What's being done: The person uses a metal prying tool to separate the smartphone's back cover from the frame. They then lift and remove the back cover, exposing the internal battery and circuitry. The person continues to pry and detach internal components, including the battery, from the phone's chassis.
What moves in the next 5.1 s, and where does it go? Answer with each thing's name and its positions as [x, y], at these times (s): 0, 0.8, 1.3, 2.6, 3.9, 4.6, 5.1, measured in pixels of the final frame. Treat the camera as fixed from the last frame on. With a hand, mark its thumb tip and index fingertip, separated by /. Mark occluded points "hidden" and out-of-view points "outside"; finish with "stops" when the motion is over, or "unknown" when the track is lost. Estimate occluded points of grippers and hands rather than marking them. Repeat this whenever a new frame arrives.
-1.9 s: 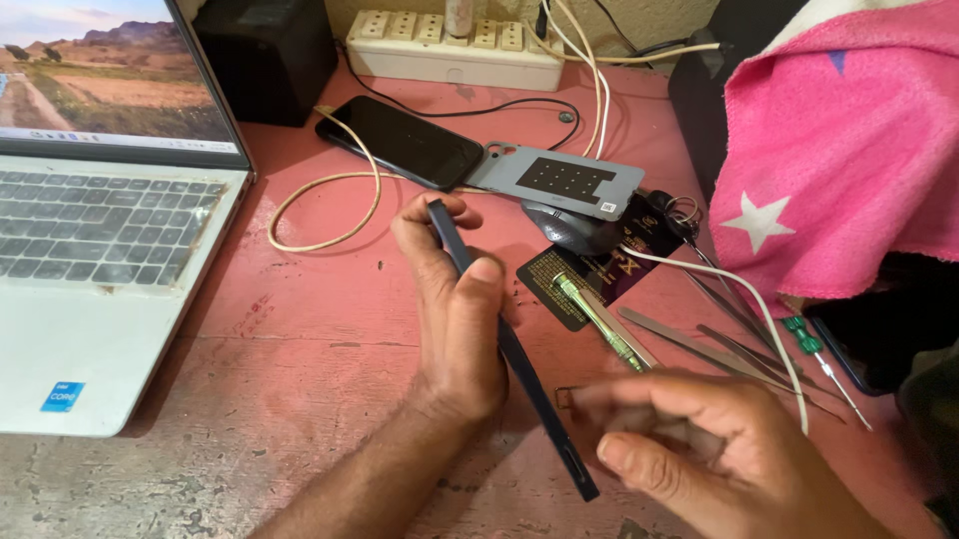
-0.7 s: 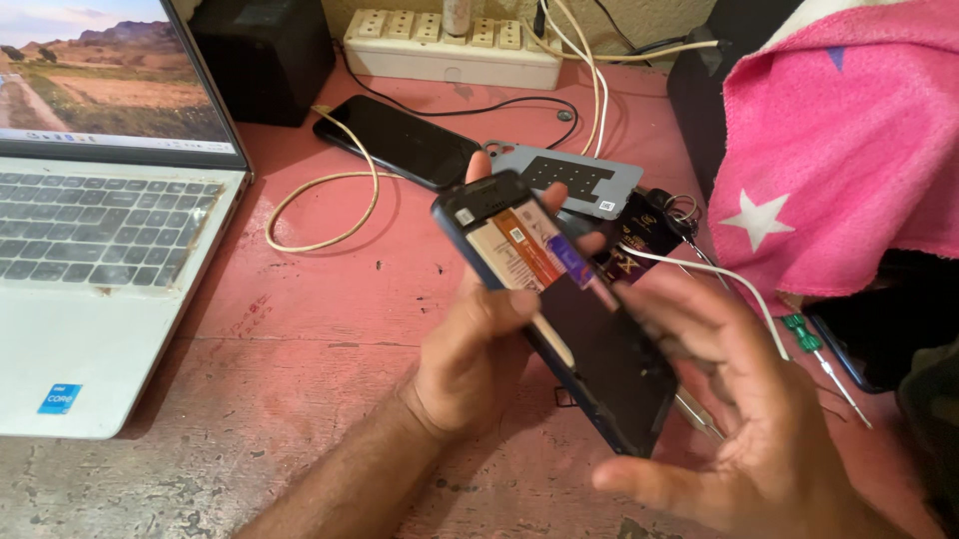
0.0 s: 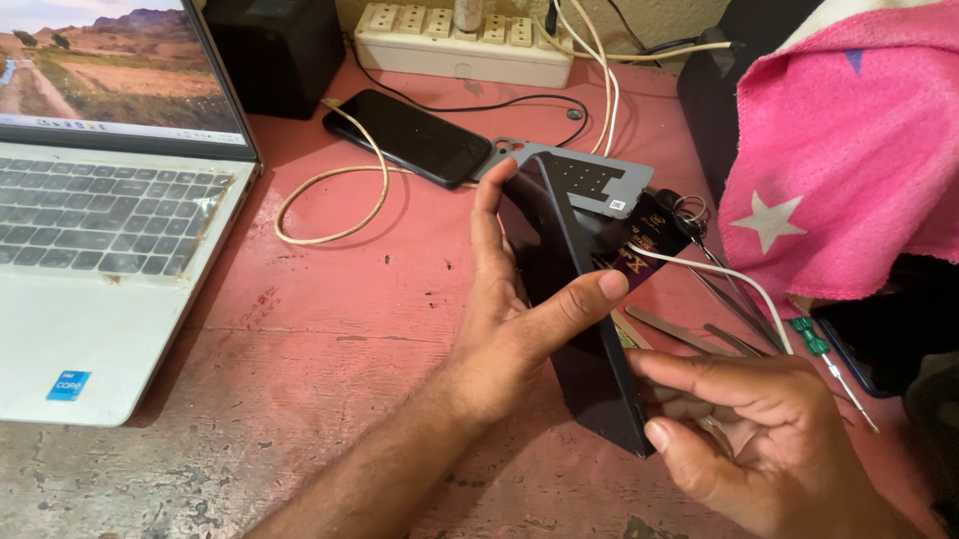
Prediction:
black smartphone: [574, 299] [585, 301] [588, 292] [580, 285] [643, 331] [608, 312] [590, 301]
left hand: [615, 281]/[509, 155] [647, 298]/[531, 154] [653, 297]/[524, 155] [651, 296]/[510, 159] [702, 381]/[607, 162] [677, 364]/[572, 186] [658, 361]/[548, 139]
right hand: [659, 437]/[633, 359] [670, 438]/[649, 368] [676, 427]/[663, 350] [677, 411]/[666, 350] [726, 240]/[721, 189] [719, 310]/[704, 253] [722, 296]/[696, 250]

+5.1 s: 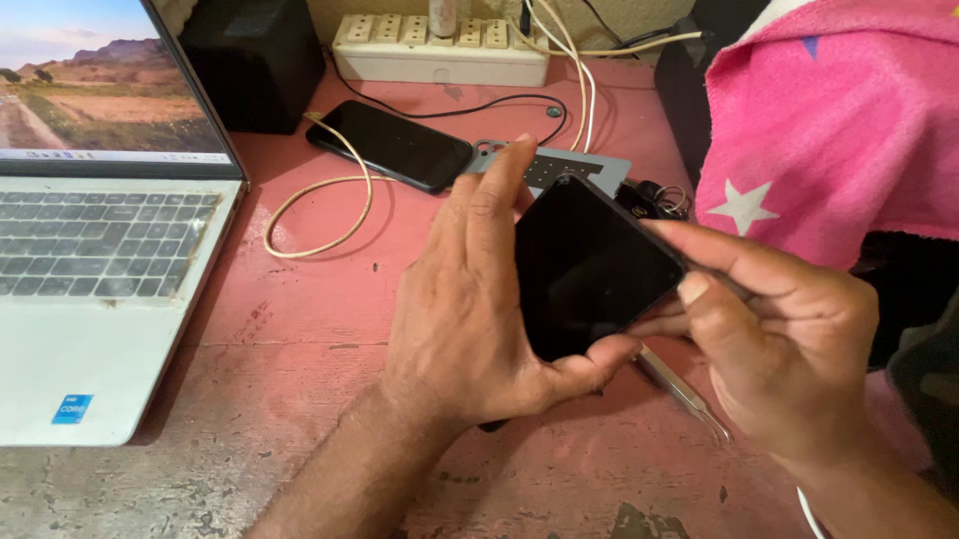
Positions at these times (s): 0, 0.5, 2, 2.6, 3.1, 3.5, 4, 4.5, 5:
black smartphone: [566, 292] [642, 224] [585, 188] [565, 203] [568, 220] [572, 223] [572, 225] [568, 237] [593, 237]
left hand: [633, 347]/[513, 138] [584, 327]/[518, 219] [486, 243]/[464, 156] [493, 238]/[480, 199] [518, 261]/[520, 200] [497, 248]/[487, 153] [464, 219]/[504, 173] [438, 193]/[502, 195] [461, 219]/[520, 214]
right hand: [694, 281]/[668, 238] [811, 228]/[763, 193] [739, 265]/[747, 136] [695, 303]/[671, 261] [650, 333]/[635, 193] [606, 355]/[650, 217] [583, 373]/[655, 219] [587, 382]/[622, 234] [618, 362]/[665, 224]

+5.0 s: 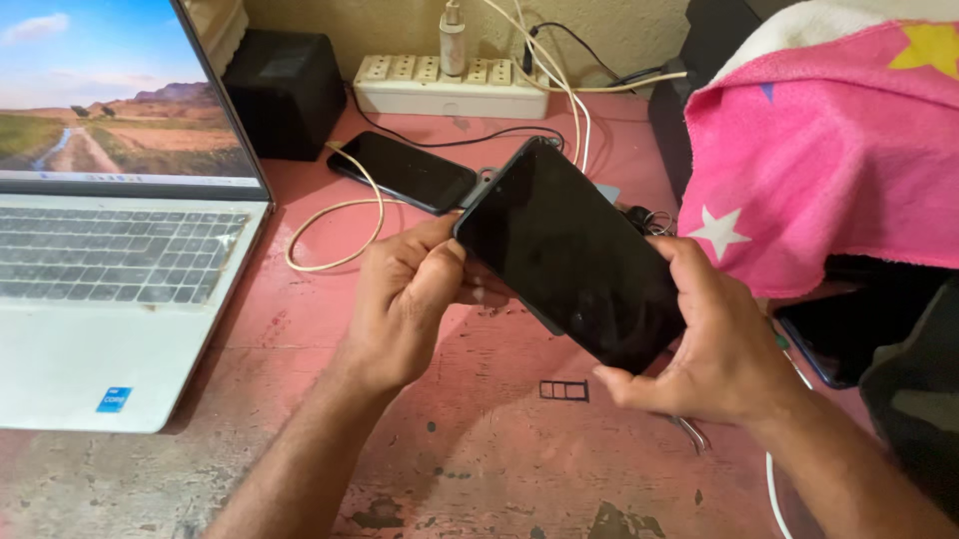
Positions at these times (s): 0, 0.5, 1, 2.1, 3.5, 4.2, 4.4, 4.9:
black smartphone: [571, 256] [578, 266] [589, 269] [535, 277] [515, 245] [549, 303] [547, 312] [548, 323]
left hand: [450, 243]/[504, 237] [459, 248]/[502, 205] [470, 272]/[505, 231] [491, 260]/[474, 201] [522, 325]/[435, 172] [594, 356]/[524, 209] [595, 361]/[511, 239] [607, 367]/[526, 259]
right hand: [600, 371]/[638, 243] [617, 381]/[632, 255] [622, 377]/[640, 258] [635, 337]/[588, 240] [652, 313]/[623, 209] [653, 342]/[630, 242] [641, 346]/[626, 257] [642, 356]/[635, 271]

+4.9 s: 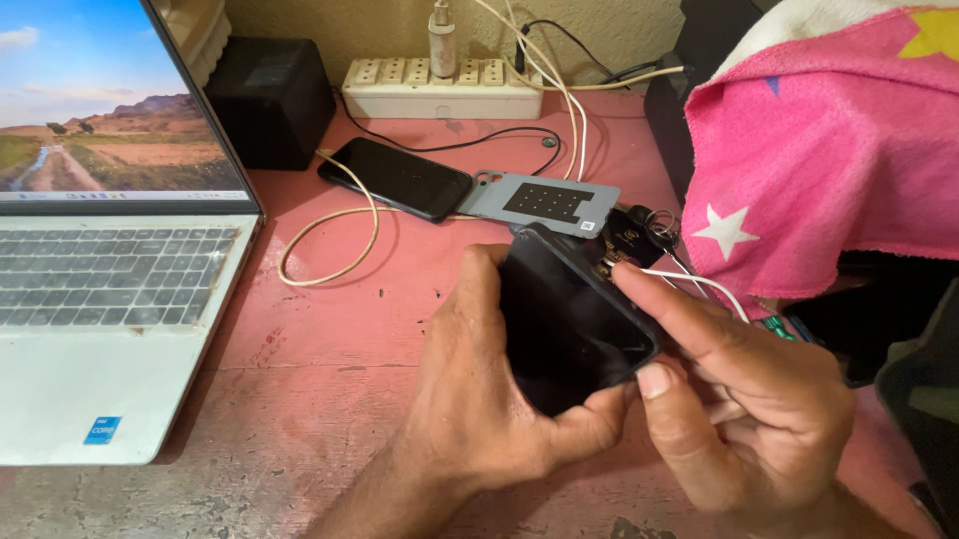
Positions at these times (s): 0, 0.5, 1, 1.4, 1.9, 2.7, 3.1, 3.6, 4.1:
black smartphone: [557, 332] [563, 328] [550, 320] [548, 322] [535, 327] [500, 342] [507, 367] [511, 360] [504, 337]
left hand: [618, 378]/[533, 267] [643, 385]/[524, 291] [627, 344]/[502, 288] [631, 349]/[499, 296] [621, 363]/[502, 295] [591, 390]/[514, 295] [632, 438]/[529, 328] [619, 446]/[537, 292] [370, 219]/[396, 284]
right hand: [656, 366]/[647, 278] [662, 363]/[667, 280] [641, 300]/[615, 252] [641, 305]/[611, 264] [643, 322]/[607, 283] [626, 366]/[581, 296] [628, 359]/[588, 292] [634, 319]/[611, 293] [622, 362]/[598, 323]

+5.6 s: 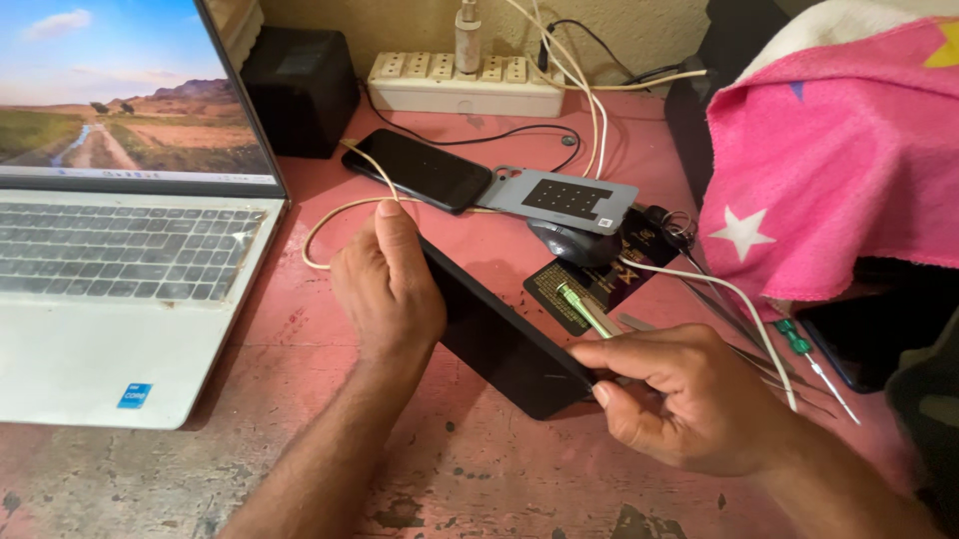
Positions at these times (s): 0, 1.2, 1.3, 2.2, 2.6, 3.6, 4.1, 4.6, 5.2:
black smartphone: [491, 332] [480, 318] [480, 319] [535, 315] [533, 295] [562, 280] [560, 281] [560, 284] [584, 310]
left hand: [388, 202]/[407, 254] [356, 207]/[392, 272] [354, 206]/[392, 271] [411, 215]/[446, 298] [418, 210]/[424, 236] [614, 388]/[515, 172] [624, 388]/[530, 221] [623, 380]/[521, 225] [620, 377]/[550, 245]
right hand: [604, 392]/[572, 351] [576, 399]/[569, 391] [581, 400]/[569, 392] [658, 307]/[632, 274] [658, 308]/[637, 282] [623, 327]/[603, 286] [621, 336]/[611, 296] [626, 337]/[611, 297] [630, 328]/[615, 315]

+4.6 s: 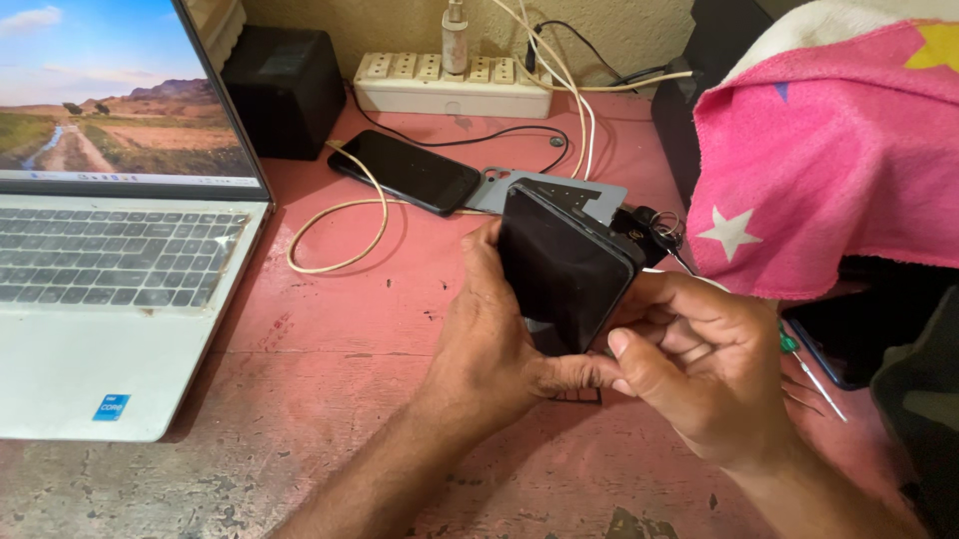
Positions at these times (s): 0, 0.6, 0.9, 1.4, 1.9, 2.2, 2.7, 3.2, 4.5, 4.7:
black smartphone: [557, 287] [582, 313] [567, 303] [573, 303] [577, 303] [577, 300] [490, 265] [510, 274] [485, 265] [482, 264]
left hand: [621, 383]/[517, 227] [617, 381]/[547, 248] [620, 367]/[537, 246] [628, 386]/[537, 253] [629, 383]/[540, 251] [612, 359]/[540, 253] [528, 273]/[480, 232] [563, 292]/[494, 237] [496, 250]/[471, 240] [488, 246]/[468, 241]
right hand: [623, 340]/[608, 300] [627, 331]/[612, 318] [629, 353]/[617, 324] [639, 346]/[626, 331] [632, 347]/[628, 325] [627, 342]/[624, 331] [575, 372]/[559, 344] [580, 378]/[571, 380] [564, 377]/[535, 320] [565, 376]/[533, 314]

